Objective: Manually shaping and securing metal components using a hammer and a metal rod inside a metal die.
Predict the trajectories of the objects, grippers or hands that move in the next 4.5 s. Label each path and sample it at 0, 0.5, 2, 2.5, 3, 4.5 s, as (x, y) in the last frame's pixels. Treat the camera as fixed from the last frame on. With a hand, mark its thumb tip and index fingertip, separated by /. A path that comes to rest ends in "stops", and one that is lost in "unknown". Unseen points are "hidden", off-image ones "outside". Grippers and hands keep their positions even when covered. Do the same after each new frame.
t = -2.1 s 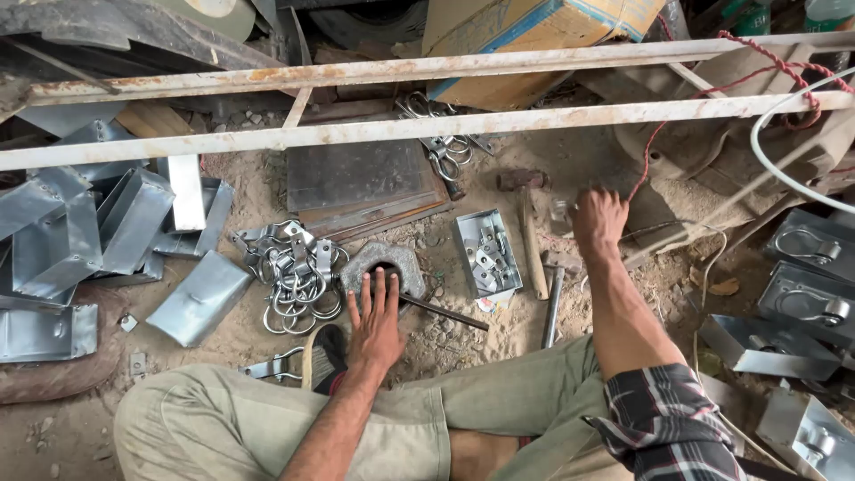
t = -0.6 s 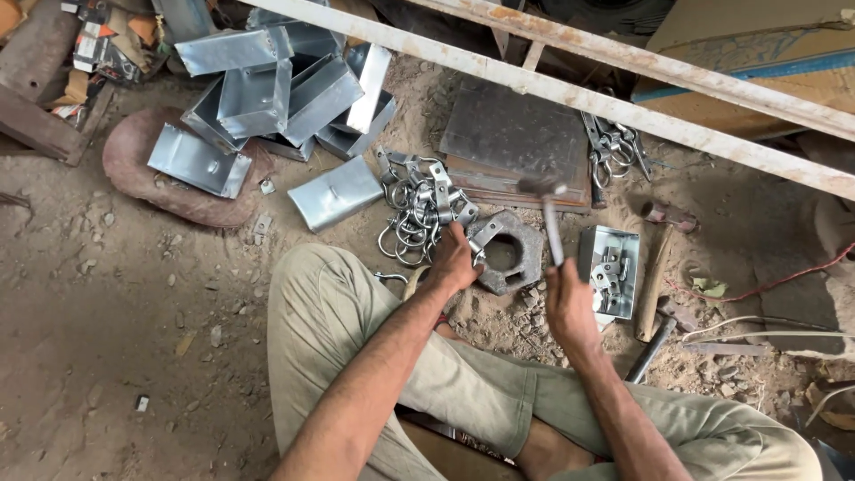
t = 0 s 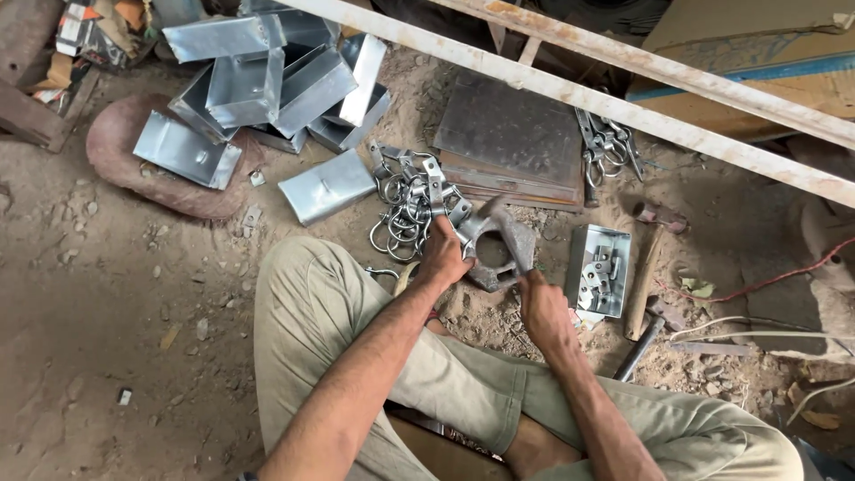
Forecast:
small metal-handled hammer: (510, 240) (525, 236) (526, 248) (527, 228) (515, 233) (532, 246)
left hand: (472, 261)/(447, 222) (475, 262)/(438, 211) (460, 284)/(435, 241) (461, 281)/(425, 235) (451, 275)/(428, 237) (463, 250)/(448, 236)

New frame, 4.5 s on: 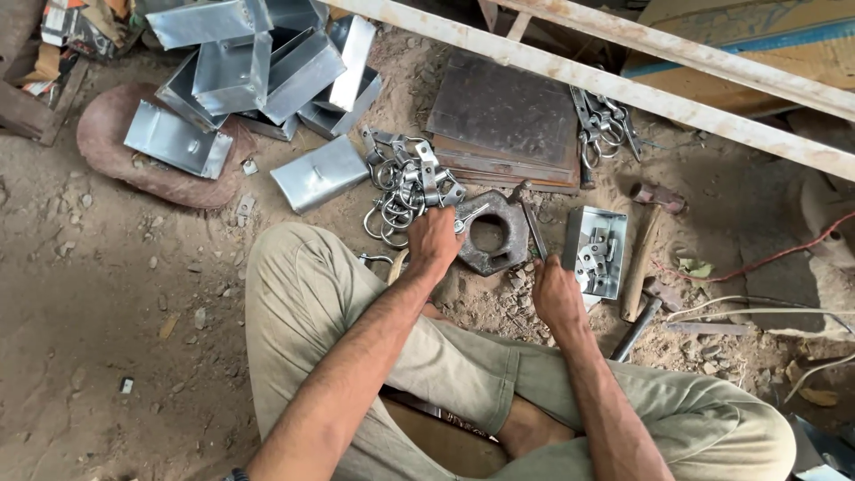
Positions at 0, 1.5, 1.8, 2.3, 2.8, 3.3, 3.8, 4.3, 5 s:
small metal-handled hammer: (534, 230) (505, 227) (544, 209) (504, 222) (510, 210) (526, 212) (526, 213) (520, 220) (518, 223)
left hand: (464, 234)/(449, 220) (442, 222)/(442, 232) (451, 222)/(445, 227) (451, 224)/(441, 223) (448, 229)/(443, 231) (457, 230)/(443, 227) (459, 227)/(444, 213) (474, 232)/(438, 205) (468, 226)/(456, 211)
right hand: (542, 261)/(542, 276) (525, 260)/(530, 261) (533, 254)/(546, 244) (528, 259)/(528, 263) (524, 256)/(528, 263) (524, 257)/(536, 248) (530, 264)/(541, 254) (532, 254)/(530, 268) (531, 258)/(531, 269)

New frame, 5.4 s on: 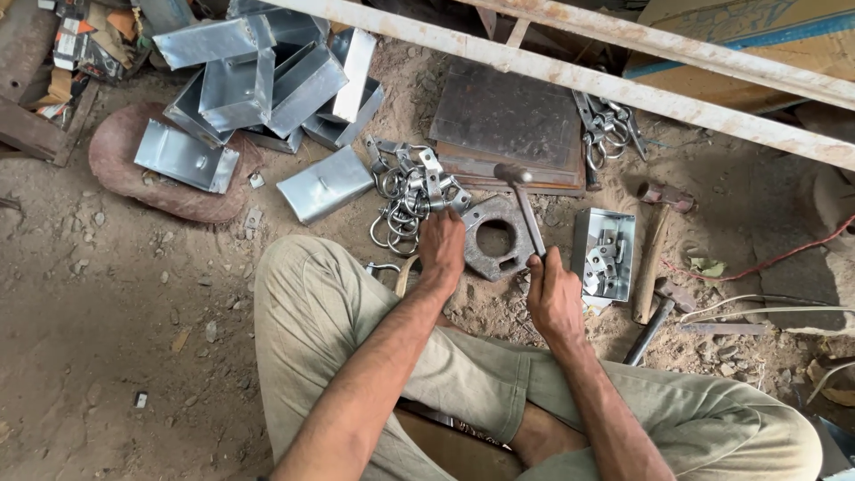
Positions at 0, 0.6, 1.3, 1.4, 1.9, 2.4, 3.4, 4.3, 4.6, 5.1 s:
small metal-handled hammer: (526, 214) (524, 218) (501, 239) (509, 218) (531, 200) (531, 208) (565, 217) (561, 205) (517, 220) (520, 214)
steel ring latch with flat strap: (465, 214) (465, 223) (462, 236) stops
left hand: (447, 231)/(445, 211) (458, 250)/(448, 213) (461, 240)/(436, 229) (462, 239)/(415, 226) (462, 239)/(411, 230) (467, 235)/(416, 228) (466, 236)/(413, 236) (463, 235)/(409, 234) (458, 238)/(402, 240) (461, 239)/(416, 242)
right hand: (532, 261)/(543, 254) (530, 265)/(541, 258) (520, 270)/(526, 278) (529, 262)/(532, 270) (535, 251)/(546, 242) (532, 251)/(540, 245) (549, 260)/(548, 255) (553, 257)/(561, 251) (529, 268)/(531, 271) (530, 262)/(534, 261)

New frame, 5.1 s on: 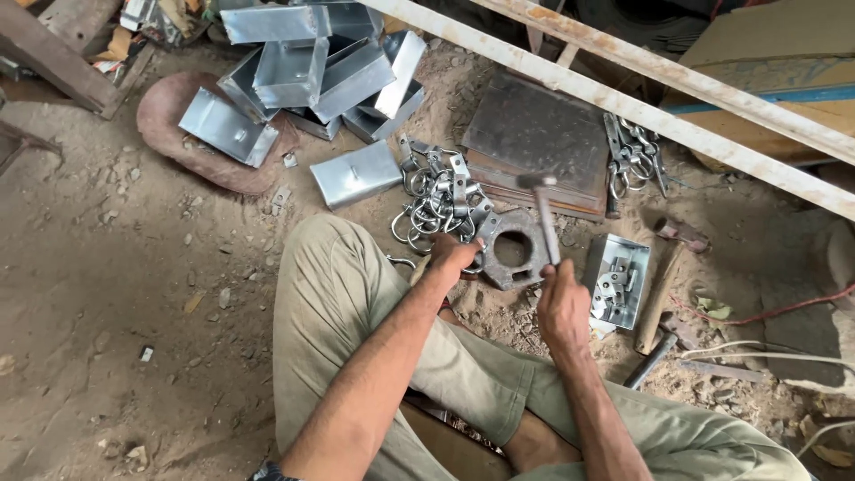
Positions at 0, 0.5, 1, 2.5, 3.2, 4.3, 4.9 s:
small metal-handled hammer: (546, 222) (562, 235) (553, 244) (513, 236) (541, 274) (526, 254) (521, 260)
steel ring latch with flat strap: (484, 237) (494, 236) (492, 219) (481, 237) (459, 192) hidden hidden
left hand: (480, 241)/(435, 238) (493, 239)/(474, 237) (493, 232)/(480, 207) (482, 238)/(462, 244) (439, 190)/(441, 189) (491, 236)/(469, 229) (502, 246)/(481, 234)
right hand: (550, 270)/(553, 270) (563, 275)/(565, 280) (557, 275)/(557, 287) (526, 271)/(533, 279) (554, 296)/(557, 319) (507, 278)/(519, 237) (507, 291)/(533, 252)

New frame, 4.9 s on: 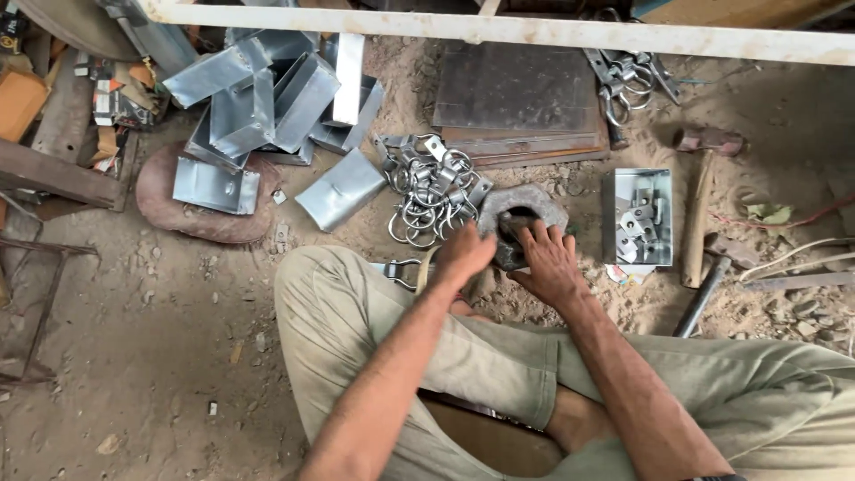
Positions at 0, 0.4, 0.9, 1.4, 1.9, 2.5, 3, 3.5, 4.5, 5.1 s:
small metal-handled hammer: (514, 240) (529, 255) (521, 255) (532, 246) (534, 246) (541, 244) (546, 217) (530, 250) (529, 222) (546, 209)
steel ring latch with flat strap: (397, 271) (401, 256) (401, 249) (399, 234) (384, 218) (414, 194) (469, 223) (476, 255) (471, 229) (490, 225)
left hand: (491, 233)/(470, 225) (411, 236)/(410, 238) (413, 242)/(413, 240) (396, 241)/(401, 233) (379, 199)/(361, 183) (370, 181)/(381, 168) (447, 221)/(441, 209) (488, 255)/(479, 238) (482, 246)/(456, 233) (493, 248)/(443, 208)
right hand: (511, 276)/(524, 228) (525, 268)/(536, 236) (524, 265)/(549, 247) (533, 260)/(548, 249) (538, 257)/(545, 251) (546, 257)/(551, 257) (551, 235)/(555, 235) (541, 268)/(553, 261) (537, 249)/(544, 238) (553, 237)/(562, 231)

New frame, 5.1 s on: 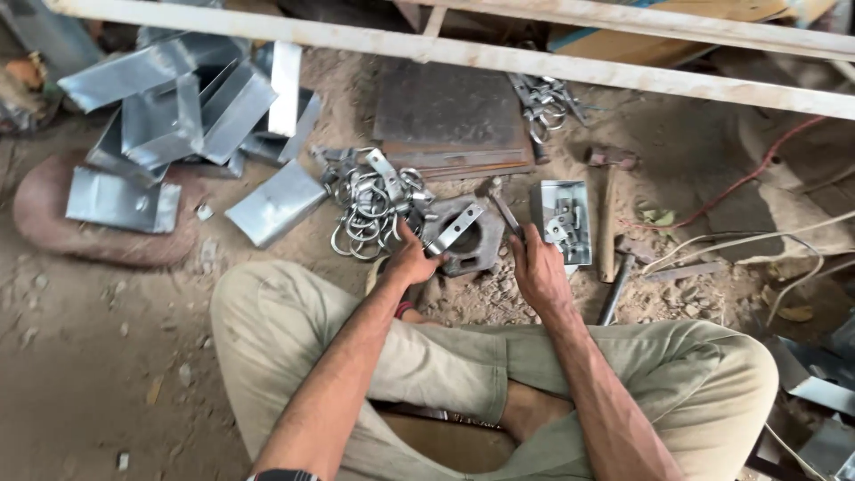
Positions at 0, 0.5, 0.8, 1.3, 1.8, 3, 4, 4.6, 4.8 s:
small metal-handled hammer: (506, 214) (508, 210) (499, 220) (432, 224) (467, 216) (500, 229) (518, 222) (500, 234) (496, 233)
left hand: (449, 255)/(397, 216) (449, 261)/(394, 226) (448, 266)/(394, 225) (445, 290)/(412, 254) (439, 274)/(408, 249) (439, 280)/(409, 250) (451, 283)/(408, 245) (432, 274)/(416, 229) (439, 278)/(415, 228)
right hand: (514, 241)/(522, 235) (524, 238)/(526, 243) (512, 236)/(512, 239) (456, 244)/(452, 253) (475, 231)/(475, 236) (516, 253)/(521, 251) (524, 241)/(525, 245) (513, 256)/(515, 261) (509, 255)/(514, 252)

